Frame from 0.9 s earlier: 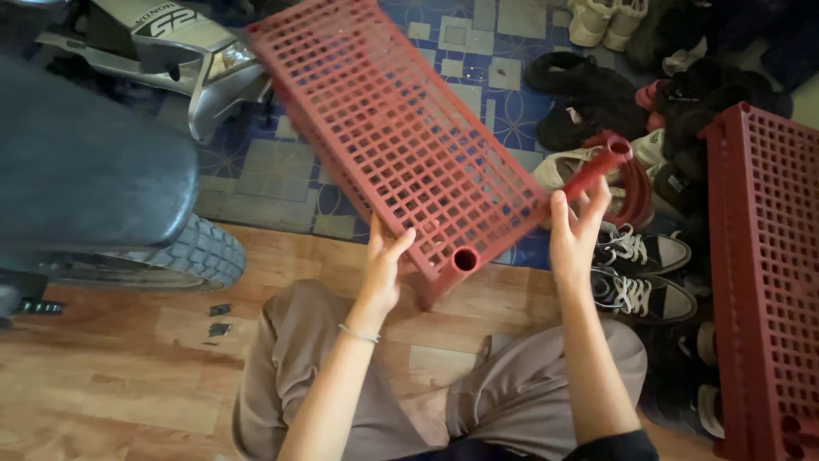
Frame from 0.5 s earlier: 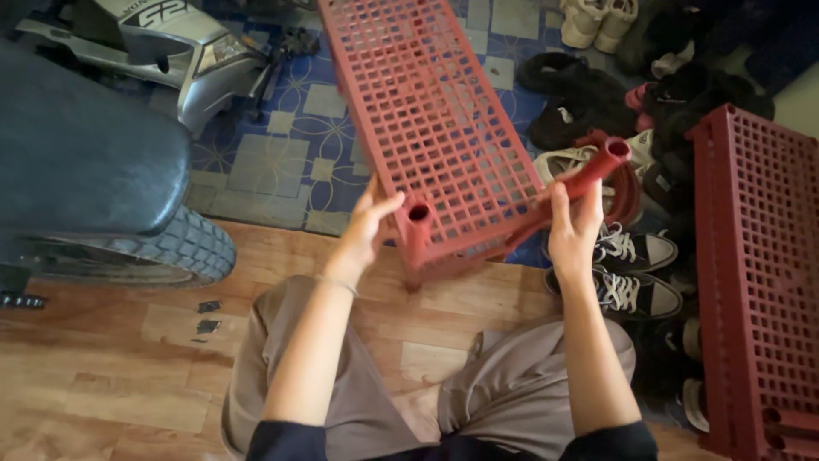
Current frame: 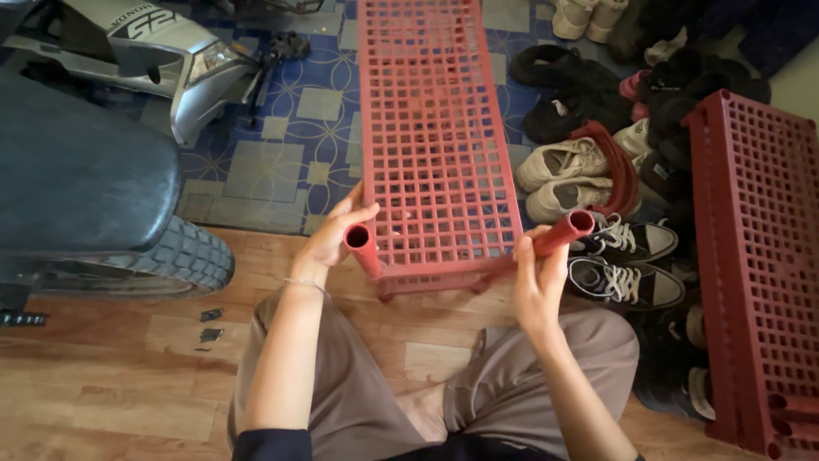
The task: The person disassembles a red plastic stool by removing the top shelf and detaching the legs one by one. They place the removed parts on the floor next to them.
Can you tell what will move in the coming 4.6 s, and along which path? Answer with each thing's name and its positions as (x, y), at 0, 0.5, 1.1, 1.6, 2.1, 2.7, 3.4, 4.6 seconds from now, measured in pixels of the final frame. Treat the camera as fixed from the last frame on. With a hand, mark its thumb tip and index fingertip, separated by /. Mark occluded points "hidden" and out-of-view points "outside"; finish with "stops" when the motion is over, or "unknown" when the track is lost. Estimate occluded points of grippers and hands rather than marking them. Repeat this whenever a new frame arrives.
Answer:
red plastic tube leg: (554, 238) (551, 260) (534, 256) (542, 256) (540, 253) (544, 253) (546, 252) (798, 336)
left hand: (374, 210)/(374, 179) (330, 231)/(343, 202) (372, 234)/(364, 260) (433, 280)/(429, 261) (521, 284)/(516, 236) (514, 282)/(522, 236) (516, 282)/(520, 241) (739, 343)/(730, 323)
right hand: (523, 243)/(531, 237) (530, 263)/(551, 249) (511, 238)/(515, 257) (525, 246)/(550, 231) (506, 245)/(523, 258) (521, 227)/(528, 245) (524, 216)/(531, 243) outside

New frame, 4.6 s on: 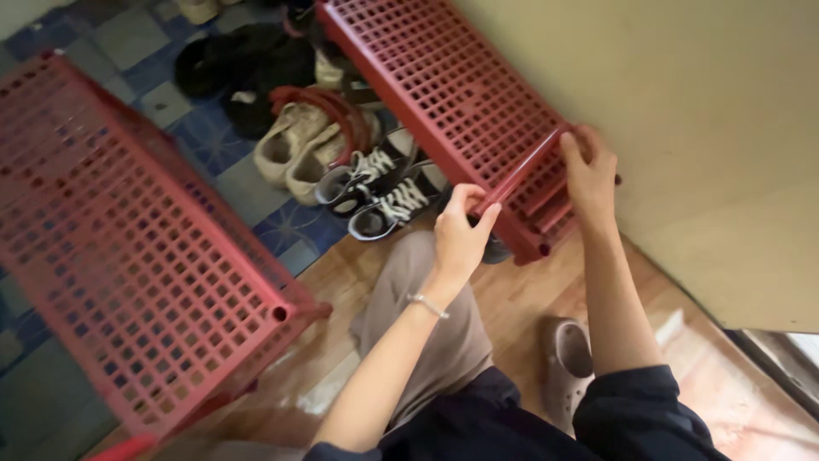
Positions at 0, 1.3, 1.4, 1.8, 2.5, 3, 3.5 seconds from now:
red plastic tube leg: (522, 169) (576, 169) (574, 168) (569, 166) hidden hidden hidden
left hand: (496, 205)/(482, 194) (572, 178)/(562, 173) (574, 180)/(563, 170) (565, 232)/(559, 172) (495, 194)/(473, 143) (172, 350)/(119, 341) outside
right hand: (566, 136)/(566, 127) (629, 148)/(612, 144) (625, 151)/(610, 147) (632, 144)/(611, 141) (534, 131)/(565, 103) (232, 264)/(218, 218) (120, 436)/(57, 414)

